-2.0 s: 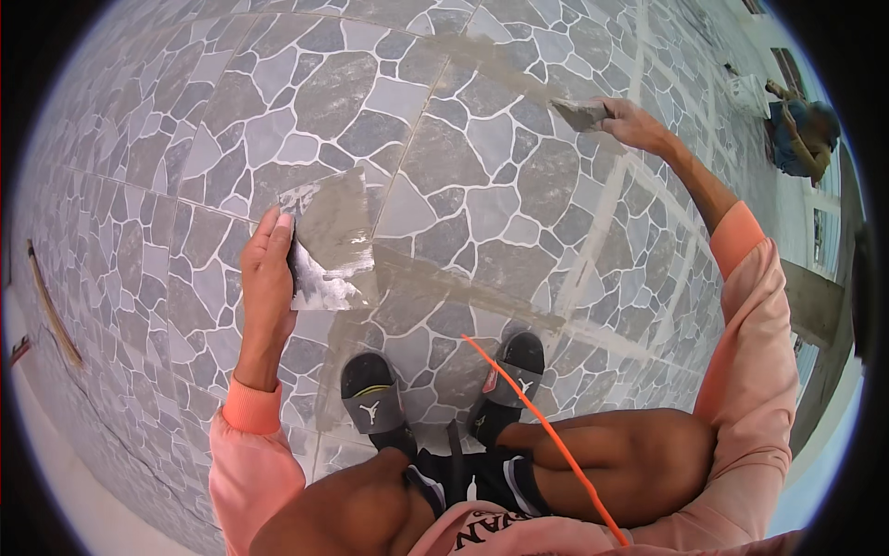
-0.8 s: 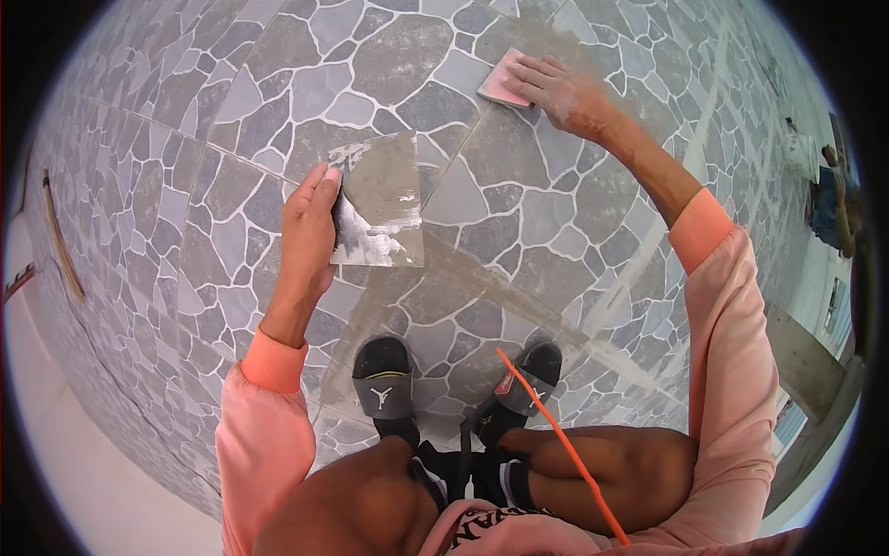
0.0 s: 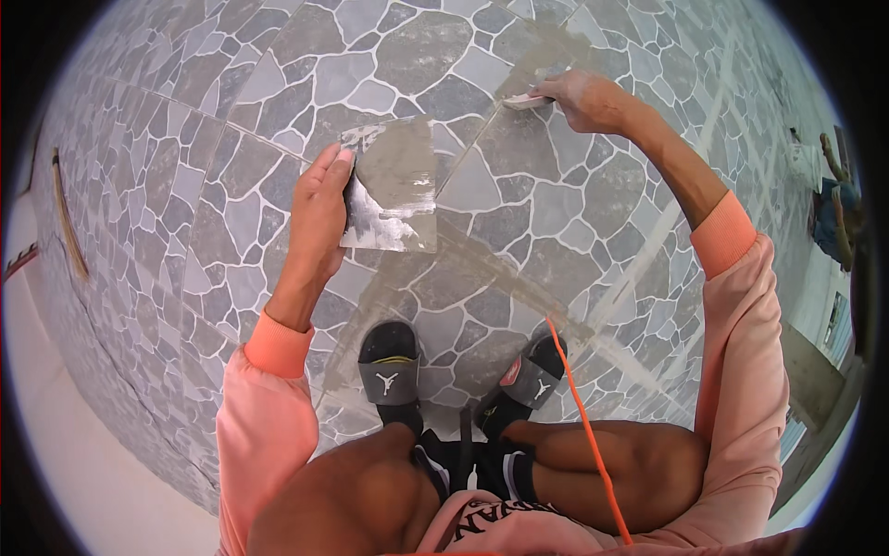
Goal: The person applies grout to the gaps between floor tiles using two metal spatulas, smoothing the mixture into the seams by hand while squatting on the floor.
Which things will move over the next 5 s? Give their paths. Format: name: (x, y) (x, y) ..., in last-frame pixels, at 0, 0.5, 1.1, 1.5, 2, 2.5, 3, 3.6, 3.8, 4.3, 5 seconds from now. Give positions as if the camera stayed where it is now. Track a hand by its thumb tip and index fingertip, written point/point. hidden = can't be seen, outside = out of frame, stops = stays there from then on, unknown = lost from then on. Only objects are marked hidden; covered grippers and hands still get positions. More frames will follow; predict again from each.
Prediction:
wide metal spatula: (390, 188) (394, 189) (389, 176) (399, 161) (385, 147) (397, 154) (418, 171) (424, 183) (421, 163) (368, 171) (365, 173)
pink-backed grout spreader: (528, 99) (549, 69) (554, 98) (487, 108) (549, 139) (569, 133) (496, 138) (478, 189) (508, 161) (496, 101) (488, 146)
left hand: (350, 152)/(367, 143) (355, 154)/(366, 143) (348, 149)/(368, 142) (357, 139)/(384, 132) (333, 116)/(360, 105) (346, 114)/(366, 120) (379, 125)/(395, 119) (405, 149)/(422, 152) (388, 143)/(400, 147) (331, 147)/(351, 146) (326, 151)/(347, 150)
right hand: (567, 98)/(538, 90) (571, 76)/(554, 65) (576, 97)/(563, 94) (530, 139)/(497, 102) (573, 168)/(547, 139) (613, 162)/(578, 118) (574, 154)/(521, 121) (541, 183)/(501, 172) (549, 152)/(526, 136) (531, 106)/(508, 93) (519, 166)/(499, 151)

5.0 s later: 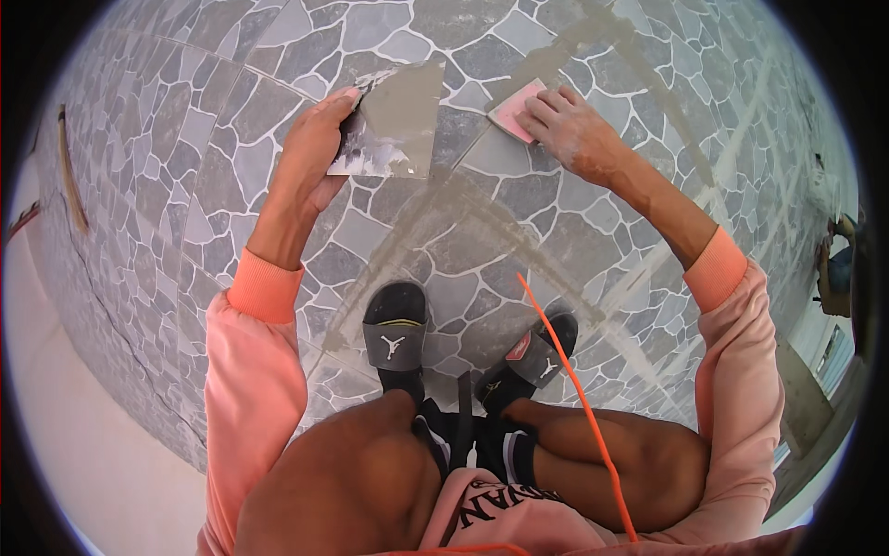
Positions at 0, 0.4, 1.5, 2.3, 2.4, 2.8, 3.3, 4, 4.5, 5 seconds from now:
wide metal spatula: (390, 122) (392, 120) (389, 121) (366, 101) (352, 110) (354, 142) (464, 159) (420, 115) (400, 119) (388, 102)
pink-backed grout spreader: (520, 111) (488, 138) (604, 25) (464, 142) (441, 171) (518, 141) (540, 167) (545, 82) (567, 70) (484, 142)
left hand: (351, 95)/(373, 96) (356, 86)/(375, 86) (352, 89)/(376, 87) (327, 73)/(346, 71) (311, 84)/(332, 80) (312, 121)/(336, 112) (437, 116)/(466, 111) (369, 83)/(396, 73) (350, 86)/(376, 77) (339, 76)/(367, 70)
right hand: (550, 136)/(530, 118) (520, 166)/(506, 149) (611, 36)/(609, 25) (481, 164)/(468, 148) (462, 187)/(449, 173) (543, 139)/(517, 128) (578, 215)/(563, 179) (575, 104)/(549, 87) (606, 90)/(581, 76) (511, 157)/(495, 135)

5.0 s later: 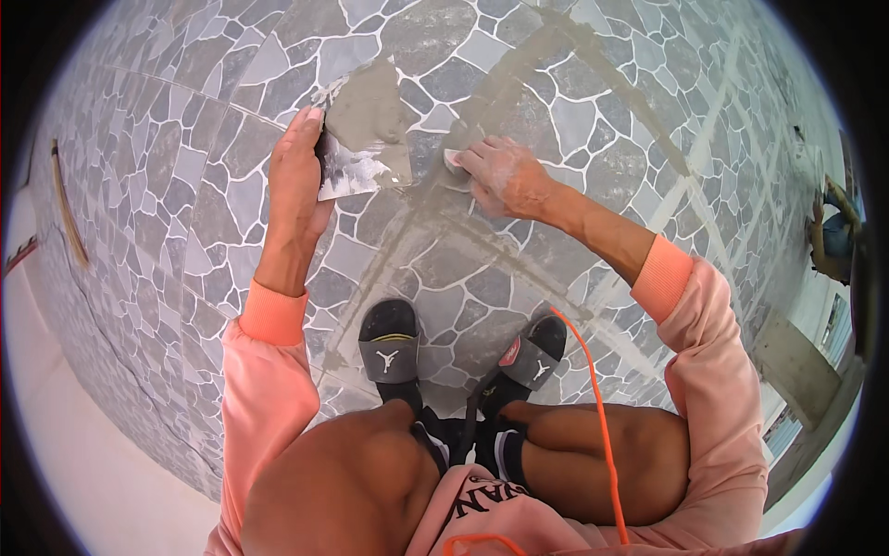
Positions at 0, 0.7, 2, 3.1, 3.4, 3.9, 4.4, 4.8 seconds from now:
wide metal spatula: (363, 133) (332, 142) (435, 134) (553, 117) (525, 106) (522, 128) (531, 122) (511, 108)
pink-backed grout spreader: (457, 160) (431, 175) (585, 157) (566, 165) (566, 169) (614, 180) (638, 177) (630, 151)
left hand: (316, 113)/(341, 104) (285, 126)/(311, 117) (363, 108)/(392, 98) (475, 168)/(518, 125) (462, 167)/(495, 111) (461, 152)/(516, 127) (448, 148)/(504, 128) (438, 143)/(483, 115)
right hand: (484, 171)/(468, 151) (451, 194)/(439, 176) (601, 200)/(595, 164) (611, 184)/(601, 171) (618, 183)/(607, 166) (657, 188)/(651, 184) (678, 190)/(663, 171) (674, 169)/(653, 143)

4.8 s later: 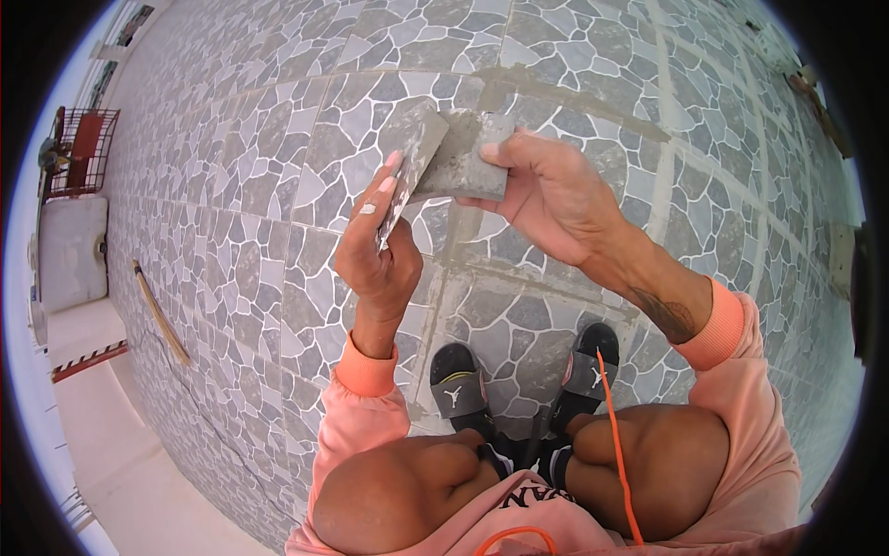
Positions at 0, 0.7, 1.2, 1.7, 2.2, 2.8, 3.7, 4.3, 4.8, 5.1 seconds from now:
wide metal spatula: (411, 172) (403, 155) (397, 163) (416, 202) (407, 196) (420, 197) (426, 239) (461, 231) (444, 223) (432, 222)
pink-backed grout spreader: (463, 157) (462, 152) (459, 156) (483, 97) (448, 180) (507, 164) (521, 198) (500, 193) (556, 223) (552, 230)
left hand: (390, 208)/(385, 185) (381, 210)/(382, 164) (380, 203)/(384, 174) (380, 210)/(383, 189) (375, 198)/(389, 172) (383, 205)/(390, 175) (398, 234)/(413, 213) (433, 223)/(448, 208) (411, 221)/(423, 202) (398, 215)/(410, 195)
right hand: (499, 145)/(480, 141) (495, 148)/(461, 128) (500, 150)/(466, 134) (517, 122)/(495, 90) (507, 190)/(446, 179) (557, 174)/(508, 160) (542, 187)/(519, 181) (522, 201)/(515, 180) (573, 224)/(567, 207) (565, 229)/(556, 208)

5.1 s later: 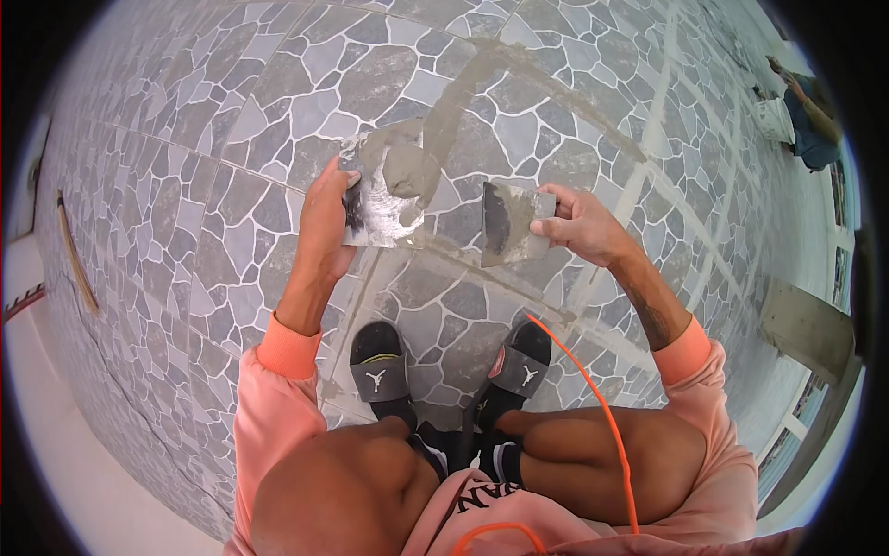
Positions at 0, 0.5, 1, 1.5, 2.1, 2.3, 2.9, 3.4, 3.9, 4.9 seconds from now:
wide metal spatula: (388, 188) (345, 183) (337, 170) (229, 186) (339, 212) (335, 219) (283, 275) (245, 322) (259, 338) (266, 321)
pink-backed grout spreader: (517, 224) (507, 235) (496, 193) (496, 191) (455, 147) (403, 145) (301, 227) (288, 246) (266, 258) (281, 315)
left hand: (350, 172)/(368, 151) (314, 166)/(334, 150) (303, 158)/(321, 145) (204, 184)/(214, 168) (313, 208)/(327, 191) (307, 216)/(320, 197) (252, 269)/(259, 257) (223, 337)/(225, 316) (238, 356)/(237, 332) (250, 342)/(248, 322)
right hand: (534, 227)/(525, 201) (537, 214)/(505, 206) (529, 187)/(502, 173) (535, 149)/(487, 159) (480, 103)/(437, 126) (419, 99)/(395, 132) (278, 200)/(306, 207) (265, 230)/(286, 233) (238, 202)/(234, 255) (254, 315)/(287, 293)

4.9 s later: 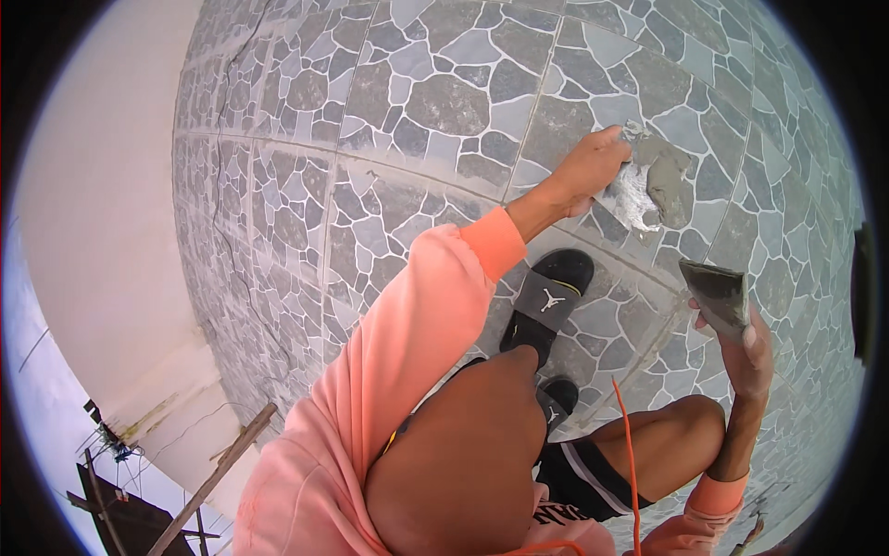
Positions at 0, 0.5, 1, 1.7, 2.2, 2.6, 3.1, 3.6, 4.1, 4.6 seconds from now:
wide metal spatula: (646, 183) (641, 180) (646, 174) (656, 195) (650, 183) (643, 182) (607, 184) (614, 184) (618, 187) (623, 189)
pink-backed grout spreader: (717, 297) (744, 297) (702, 312) (709, 241) (751, 259) (764, 205) (756, 144) (759, 150) (760, 139) (764, 167)
left hand: (620, 154)/(633, 146) (618, 151)/(631, 145) (636, 144)/(647, 134) (654, 165)/(661, 159) (642, 149)/(635, 125) (631, 149)/(644, 139) (599, 150)/(600, 133) (601, 150)/(602, 133) unknown
right hand: (755, 334)/(714, 280) (789, 319)/(745, 273) (751, 349)/(713, 294) (709, 281)/(721, 246) (785, 265)/(746, 246) (765, 224)/(764, 189) (765, 168)/(754, 136) (772, 173)/(755, 143) (775, 166)/(757, 138) (772, 196)/(756, 162)

